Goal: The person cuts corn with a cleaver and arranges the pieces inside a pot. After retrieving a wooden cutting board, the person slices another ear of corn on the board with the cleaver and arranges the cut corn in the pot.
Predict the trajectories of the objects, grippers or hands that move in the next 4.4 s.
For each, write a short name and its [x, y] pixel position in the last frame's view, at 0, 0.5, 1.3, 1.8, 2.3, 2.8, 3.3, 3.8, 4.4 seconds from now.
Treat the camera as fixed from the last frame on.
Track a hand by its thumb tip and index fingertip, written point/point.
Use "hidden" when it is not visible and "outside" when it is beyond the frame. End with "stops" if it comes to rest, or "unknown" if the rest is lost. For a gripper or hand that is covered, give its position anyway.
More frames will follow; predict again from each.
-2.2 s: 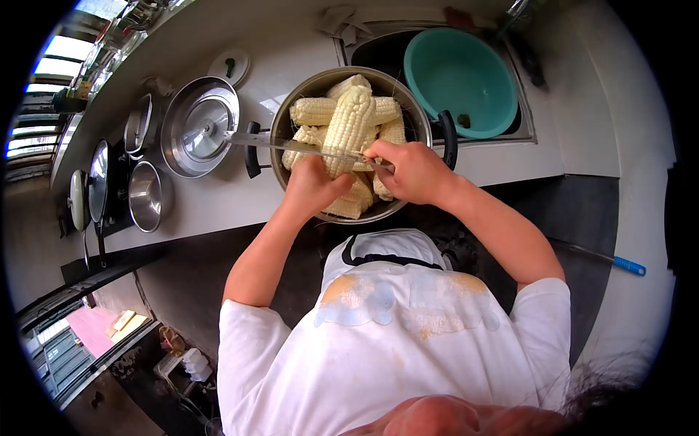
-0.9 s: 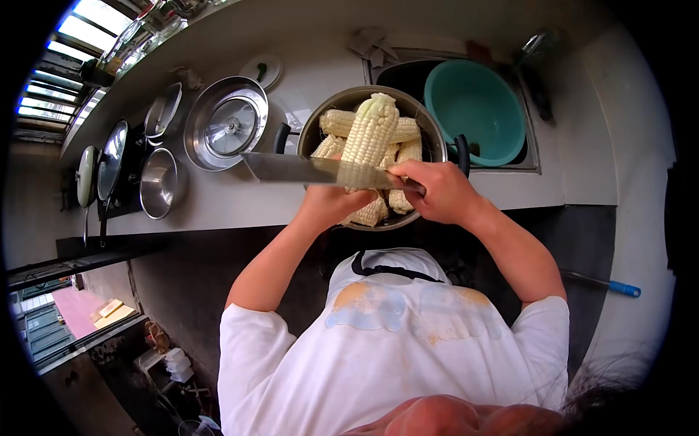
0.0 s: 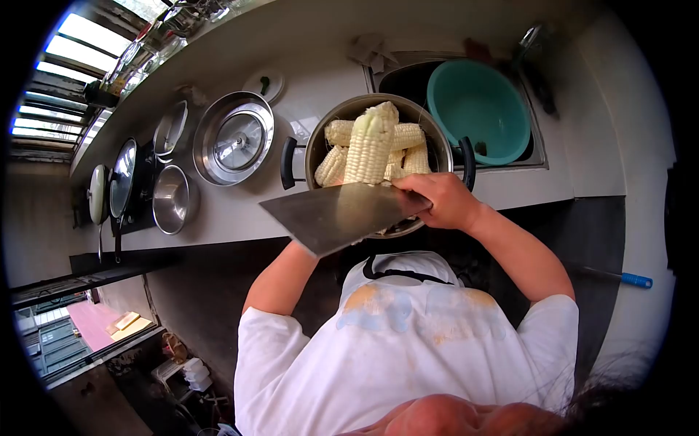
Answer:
steel cleaver with dark handle: [341, 214] [335, 216] [336, 194] [348, 160] [343, 155] [351, 156] [351, 157] [408, 87] [396, 140]
white corn cob, tapered tip section: [369, 150] [370, 149] [369, 170] [364, 152] [359, 154] [364, 151] [365, 142] [315, 148] [327, 167]
left hand: [376, 210]/[370, 190] [372, 206]/[374, 184] [370, 215]/[373, 201] [375, 188]/[372, 175] [368, 190]/[365, 178] [371, 197]/[364, 175] [370, 193]/[357, 167] [324, 186]/[305, 168] [333, 200]/[341, 180]
right hand: [408, 201]/[404, 188] [406, 199]/[403, 186] [404, 199]/[401, 188] [398, 183]/[394, 173] [392, 184]/[390, 176] [403, 188]/[396, 178] [401, 183]/[394, 169] [440, 173]/[437, 143] [436, 173]/[425, 134]

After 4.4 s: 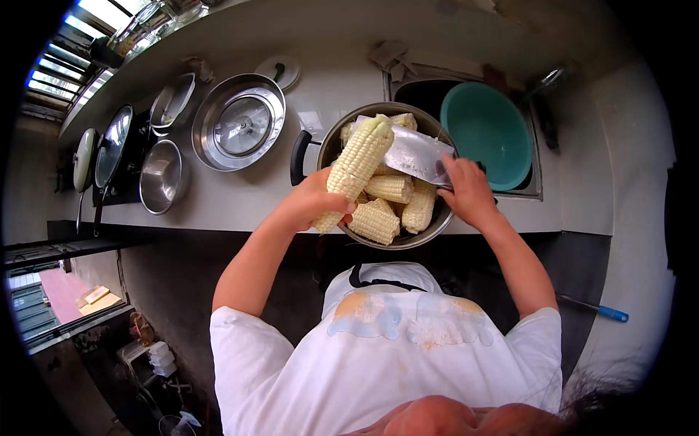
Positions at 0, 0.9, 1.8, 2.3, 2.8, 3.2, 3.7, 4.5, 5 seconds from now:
steel cleaver with dark handle: [415, 154] [373, 136] [373, 136] [475, 123] [495, 133] [509, 140] [494, 137] [491, 142] [503, 151]
white corn cob, tapered tip section: [353, 172] [357, 215] [315, 167] [359, 164] [443, 184] [446, 186] [442, 194] stops
white corn half, thick base section: hidden hidden [378, 185] [378, 185] [378, 185] [378, 185] [387, 171] [380, 163] [389, 168]
left hand: [350, 206]/[358, 186] [345, 236]/[379, 222] [329, 175]/[323, 151] [368, 182]/[354, 140] [441, 208]/[430, 185] [441, 208]/[447, 181] [374, 192]/[386, 150] [403, 189]/[403, 180] [406, 225]/[410, 198]
right hand: [446, 192]/[444, 153] [387, 174]/[382, 161] [412, 201]/[412, 155] [501, 195]/[501, 157] unknown

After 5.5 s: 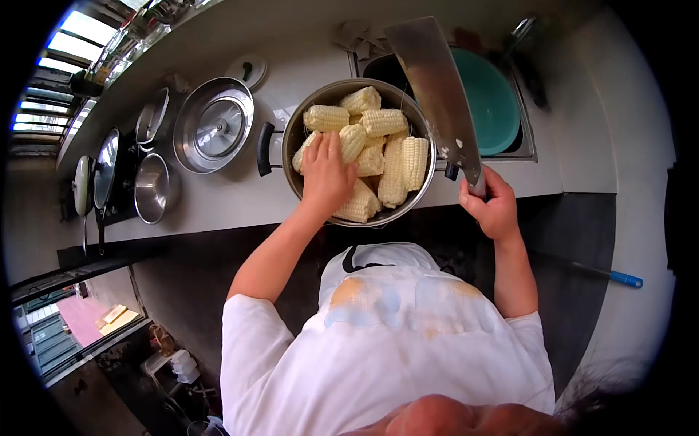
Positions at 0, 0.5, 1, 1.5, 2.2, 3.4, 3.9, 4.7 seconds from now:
steel cleaver with dark handle: [437, 93] [425, 91] [411, 102] [421, 112] [434, 62] [476, 112] [292, 169] [208, 123]
left hand: [353, 164]/[338, 132] [353, 162]/[338, 130] [437, 199]/[435, 144] [317, 108]/[367, 108] [347, 81]/[402, 114] [358, 169]/[348, 130] [275, 196]/[276, 173] [212, 205]/[221, 197]
right hand: [463, 198]/[462, 168] [451, 195]/[450, 165] [442, 188]/[431, 174] [464, 192]/[446, 175] [464, 130]/[446, 106] [486, 192]/[478, 176] [342, 223]/[331, 165] [217, 151]/[217, 142]

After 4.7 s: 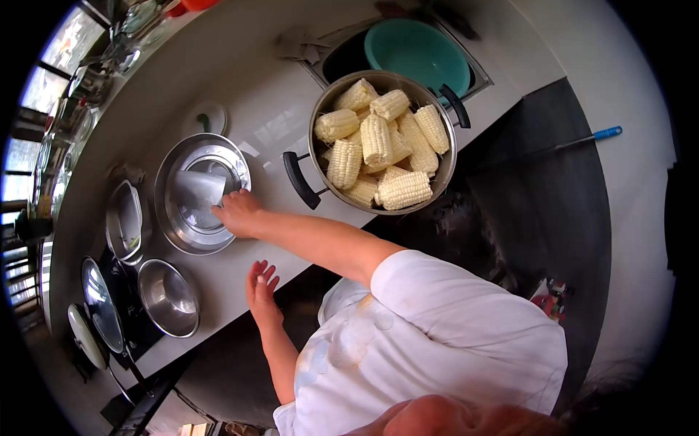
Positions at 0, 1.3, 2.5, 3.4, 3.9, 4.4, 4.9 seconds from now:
steel cleaver with dark handle: [203, 191] [209, 220] stops
white corn half, thick base section: [376, 140] [375, 147] [405, 152] [308, 212] [307, 210] [367, 174] [361, 167]
thick white corn piece: [404, 190] [404, 190] [404, 190] [404, 190] [404, 190] [430, 149] [404, 134]
left hand: [260, 274]/[259, 262] [236, 244]/[252, 238] [366, 221]/[326, 177] [290, 218]/[304, 192] [290, 216]/[304, 191] [389, 188]/[363, 157] [326, 156]/[364, 132]
right hand: [226, 217]/[217, 208] [399, 147]/[361, 132] [421, 182]/[402, 136] [401, 160]/[380, 148] [404, 167]/[388, 142] [451, 160]/[438, 129] [430, 150]/[421, 114]

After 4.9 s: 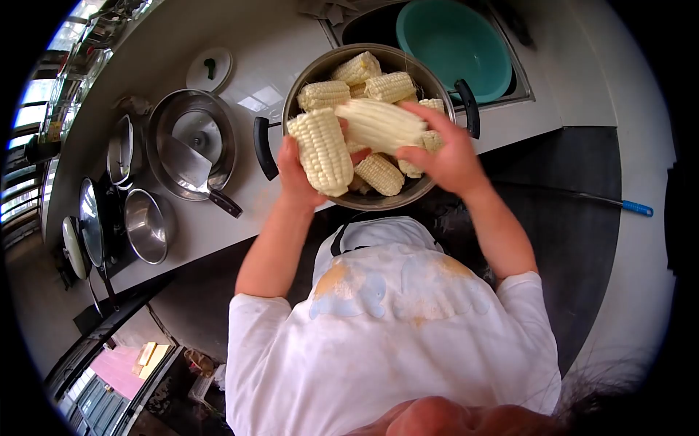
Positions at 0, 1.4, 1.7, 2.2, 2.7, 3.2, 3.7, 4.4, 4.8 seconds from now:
white corn half, thick base section: [322, 150] [257, 158] [251, 156] [249, 156] [262, 155] [331, 156] [328, 146] [341, 135] [341, 143]
thick white corn piece: [380, 125] [297, 148] [294, 144] [292, 140] [306, 144] [394, 168] stops
short white corn piece: [390, 87] [390, 87] [390, 87] [390, 87] [390, 87] [390, 87] [366, 90] stops
left hand: [271, 136]/[330, 113] [218, 156]/[268, 129] [216, 158]/[254, 128] [213, 160]/[249, 128] [221, 158]/[266, 126] [319, 141]/[342, 131] [344, 148]/[323, 129] [354, 140]/[336, 120] [352, 148]/[335, 127]
right hand: [397, 154]/[405, 108] [367, 188]/[385, 163] [362, 186]/[381, 167] [388, 150]/[376, 126] [393, 144]/[385, 119] [410, 149]/[409, 126] [383, 102]/[361, 73] [428, 136]/[420, 104] [437, 122]/[429, 83]

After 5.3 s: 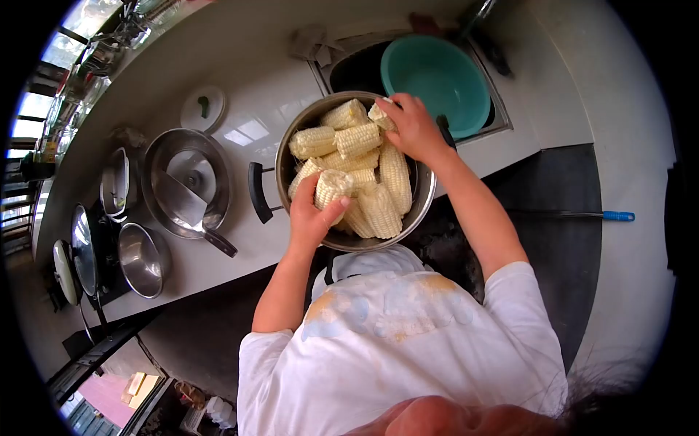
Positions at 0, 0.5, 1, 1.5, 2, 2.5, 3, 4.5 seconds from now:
steel cleaver with dark handle: [182, 203] [182, 203] [182, 203] [182, 203] [182, 203] [182, 203] [182, 203] [168, 198]
white corn cob, tapered tip section: [383, 116] [393, 160] [392, 163] [347, 170] stops
white corn half, thick base section: [333, 192] [327, 190] [336, 191] [300, 189] [334, 199] [336, 197] hidden hidden
long whole ear of white corn: [394, 174] [394, 174] [394, 174] [394, 174] [391, 158] [484, 139] [299, 185] [183, 274]
left hand: [345, 200]/[325, 176] [337, 195]/[325, 172] [348, 201]/[324, 174] [318, 196]/[286, 173] [342, 207]/[325, 177] [338, 204]/[320, 176] [297, 244]/[318, 196] [187, 297]/[199, 274]
right hand: [391, 130]/[380, 97] [403, 147]/[410, 120] [392, 169]/[411, 131] [375, 166]/[378, 133] [383, 176]/[406, 137] [484, 152]/[498, 115] [345, 149]/[342, 101] [214, 242]/[197, 210]

